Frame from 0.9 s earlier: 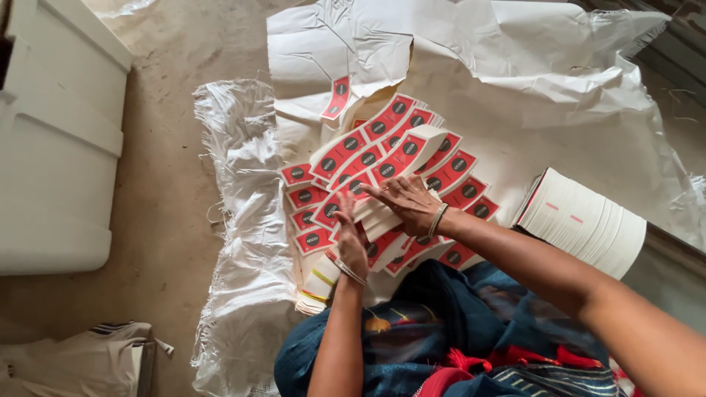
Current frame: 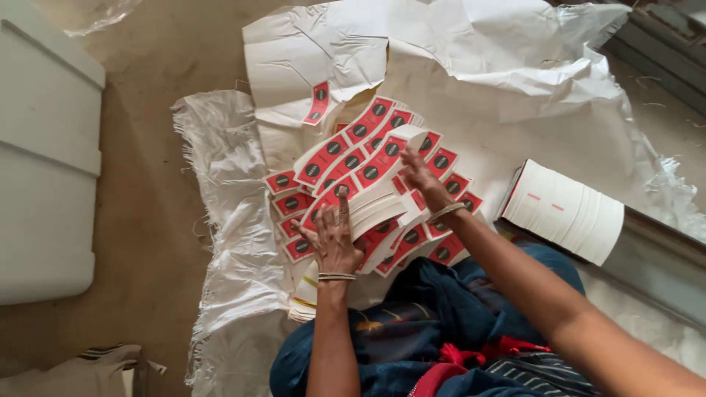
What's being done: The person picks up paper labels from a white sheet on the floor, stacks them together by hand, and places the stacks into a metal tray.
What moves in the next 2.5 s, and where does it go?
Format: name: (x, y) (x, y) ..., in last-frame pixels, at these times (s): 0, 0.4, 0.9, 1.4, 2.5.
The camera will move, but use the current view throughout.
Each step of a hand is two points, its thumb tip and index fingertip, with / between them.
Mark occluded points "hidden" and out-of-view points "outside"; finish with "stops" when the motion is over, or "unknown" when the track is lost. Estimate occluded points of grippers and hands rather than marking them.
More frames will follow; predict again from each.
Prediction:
stack of red and white paper labels: (367, 204) (368, 206) (349, 216) (357, 214) (392, 217)
left hand: (352, 249)/(340, 191) (364, 240)/(339, 191) (298, 232)/(287, 217) (384, 242)/(335, 201) (398, 243)/(341, 193)
right hand: (404, 167)/(403, 147) (377, 248)/(380, 180) (387, 230)/(359, 198) (379, 239)/(351, 194) (420, 225)/(407, 193)

